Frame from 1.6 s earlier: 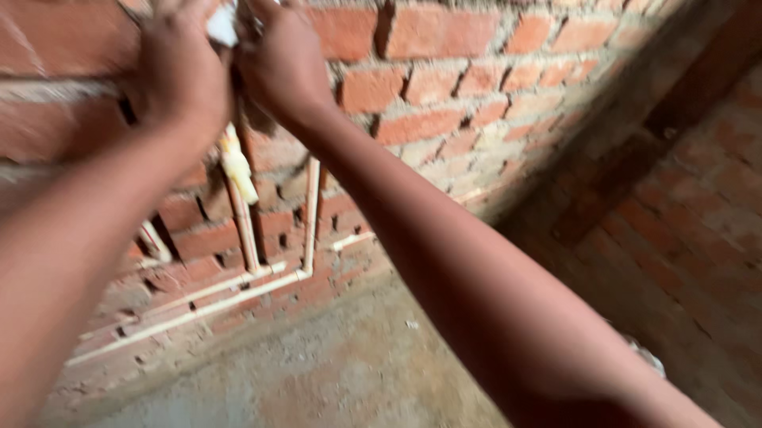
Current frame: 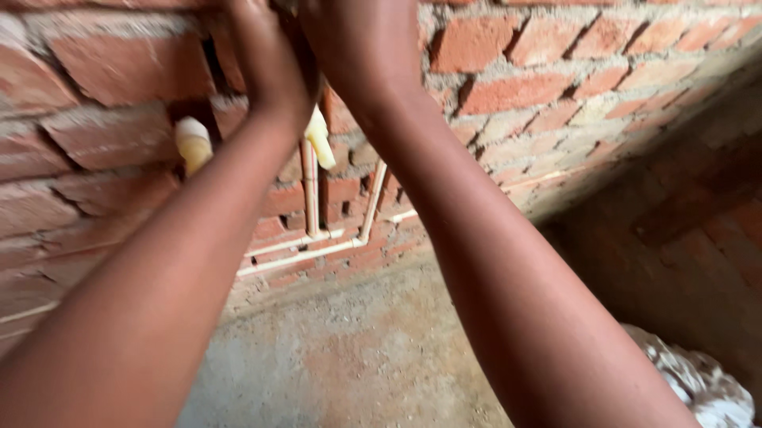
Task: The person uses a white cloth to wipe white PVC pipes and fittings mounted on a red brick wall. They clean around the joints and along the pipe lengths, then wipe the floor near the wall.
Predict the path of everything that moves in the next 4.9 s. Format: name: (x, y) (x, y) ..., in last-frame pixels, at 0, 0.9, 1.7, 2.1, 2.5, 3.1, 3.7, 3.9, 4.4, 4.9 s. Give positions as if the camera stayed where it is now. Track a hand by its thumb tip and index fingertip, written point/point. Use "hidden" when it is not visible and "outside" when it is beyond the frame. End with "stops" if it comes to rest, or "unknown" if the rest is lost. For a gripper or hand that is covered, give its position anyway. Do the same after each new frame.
white cloth: hidden outside outside (336, 20) outside outside outside outside outside outside
left hand: outside (321, 7)/outside (332, 44)/outside (343, 42)/outside (337, 11)/outside outside outside outside outside outside

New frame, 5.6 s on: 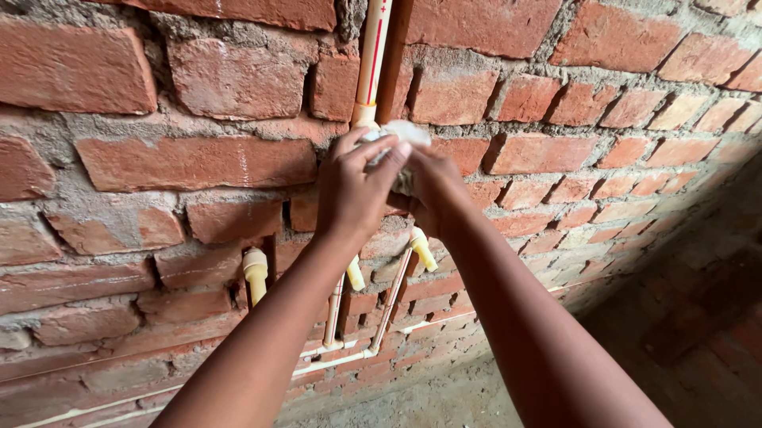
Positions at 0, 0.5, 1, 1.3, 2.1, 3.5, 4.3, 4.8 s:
white cloth: (399, 138) (388, 123) (386, 134) (397, 148) (357, 104) (366, 149) (363, 148) (393, 146)
left hand: (401, 153)/(393, 146) (360, 165)/(367, 153) (376, 157)/(369, 133) (389, 160)/(394, 138) (324, 134)/(328, 126) (346, 150)/(355, 118) (353, 179)/(366, 157) (384, 146)/(367, 115)
right hand: (399, 144)/(382, 152) (379, 143)/(377, 154) (385, 146)/(376, 151) (400, 151)/(384, 158) (385, 129)/(359, 116) (372, 169)/(369, 138) (367, 154)/(372, 135) (403, 144)/(383, 165)

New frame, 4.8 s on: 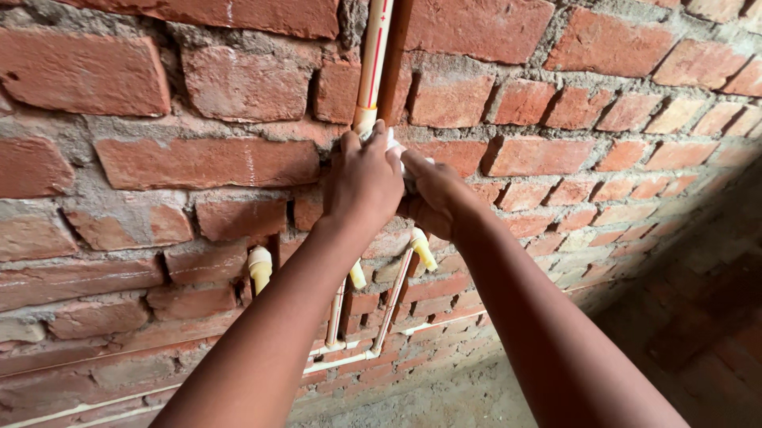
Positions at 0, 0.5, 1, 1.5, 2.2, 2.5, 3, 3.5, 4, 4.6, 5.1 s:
white cloth: (398, 152) (371, 158) (386, 155) (374, 156) (391, 150) (384, 146) (384, 147) (374, 149) (391, 147) (373, 140) (389, 144)
left hand: (389, 152)/(372, 121) (364, 179)/(381, 197) (361, 166)/(367, 132) (345, 178)/(357, 158) (383, 153)/(384, 134) (367, 164)/(377, 135) (367, 170)/(375, 144) (360, 177)/(368, 138) (373, 158)/(392, 137) (360, 167)/(374, 137) (378, 149)/(395, 135)
right hand: (407, 149)/(388, 170) (376, 167)/(387, 151) (388, 152)/(377, 162) (368, 158)/(392, 149) (400, 152)/(388, 178) (385, 147)/(409, 146) (381, 145)/(391, 151) (369, 156)/(395, 149) (400, 144)/(386, 178) (365, 147)/(400, 149) (400, 144)/(394, 181)

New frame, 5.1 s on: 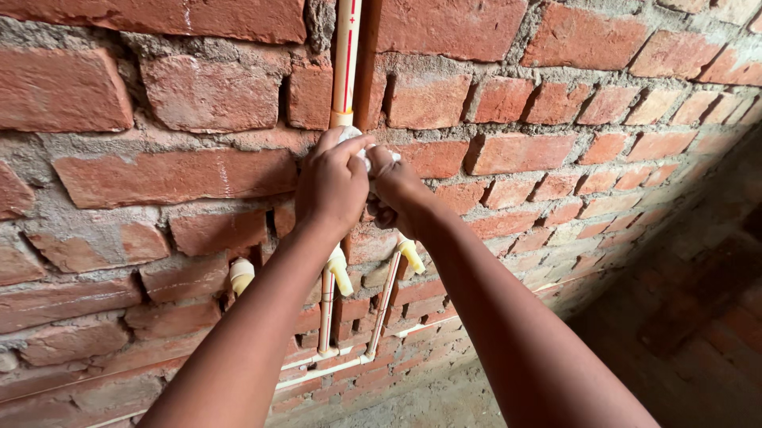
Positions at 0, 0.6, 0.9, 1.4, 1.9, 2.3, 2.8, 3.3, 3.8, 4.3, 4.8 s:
white cloth: (362, 152) (340, 158) (354, 152) (347, 159) (370, 146) (356, 148) (358, 140) (344, 145) (356, 138) (344, 146) (352, 143)
left hand: (351, 158)/(368, 143) (330, 180)/(340, 152) (330, 173)/(349, 142) (327, 183)/(344, 145) (370, 142)/(349, 128) (342, 156)/(348, 173) (378, 144)/(342, 150) (338, 153)/(345, 170) (380, 150)/(325, 124) (343, 149)/(318, 163) (368, 156)/(325, 150)
right hand: (375, 151)/(370, 188) (330, 153)/(364, 159) (354, 149)/(364, 168) (347, 160)/(373, 156) (375, 160)/(370, 189) (370, 153)/(385, 154) (372, 154)/(364, 180) (354, 151)/(371, 151) (367, 156)/(344, 189) (367, 151)/(375, 168) (353, 173)/(338, 189)

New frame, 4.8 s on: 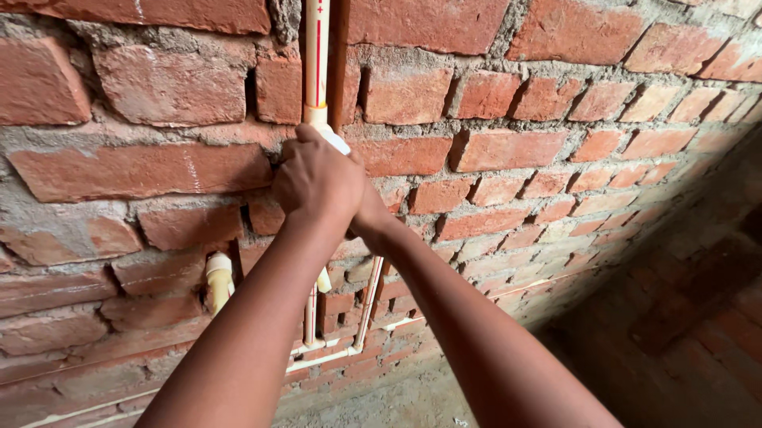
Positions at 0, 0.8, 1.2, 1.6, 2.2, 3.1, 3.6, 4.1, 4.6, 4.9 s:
white cloth: (335, 140) (333, 148) (316, 147) (337, 143) (321, 152) (312, 159) (324, 176) (322, 151) (329, 163) (318, 151)
left hand: (350, 154)/(306, 148) (335, 147)/(309, 170) (318, 147)/(334, 161) (332, 135)/(318, 162) (321, 144)/(334, 169) (304, 149)/(323, 188) (333, 144)/(322, 161) (318, 145)/(323, 162) (332, 146)/(322, 169) (313, 148)/(315, 165)
right hand: (337, 171)/(322, 187) (322, 180)/(330, 181) (327, 161)/(345, 155) (328, 159)/(326, 182) (329, 169)/(341, 160) (335, 175)/(347, 143) (318, 163)/(323, 197) (325, 170)/(354, 162) (327, 161)/(319, 194) (315, 183)/(336, 177)

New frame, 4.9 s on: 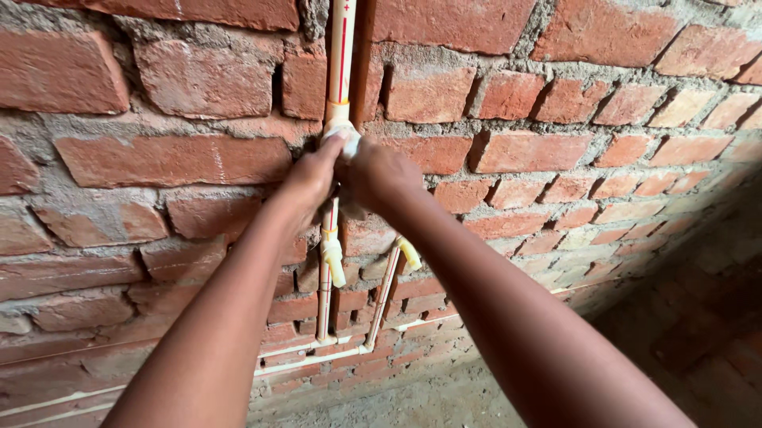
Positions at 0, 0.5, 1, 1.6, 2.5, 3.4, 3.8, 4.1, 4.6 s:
white cloth: (343, 144) (350, 150) (339, 139) (345, 129) (344, 223) (337, 256) (342, 245) stops
left hand: (339, 140)/(339, 158) (344, 134)/(340, 166) (331, 135)/(340, 165) (333, 124)/(339, 149) (347, 234)/(324, 227) (339, 257)/(325, 262) (349, 248)/(327, 261) (350, 250)/(329, 261) (342, 251)/(342, 266)
right hand: (339, 176)/(360, 170) (338, 158)/(345, 192) (337, 164)/(359, 162) (335, 153)/(364, 144) (350, 252)/(370, 214) (333, 285)/(354, 265) (349, 271)/(359, 260) (345, 290)/(350, 272) (342, 270)/(349, 274)

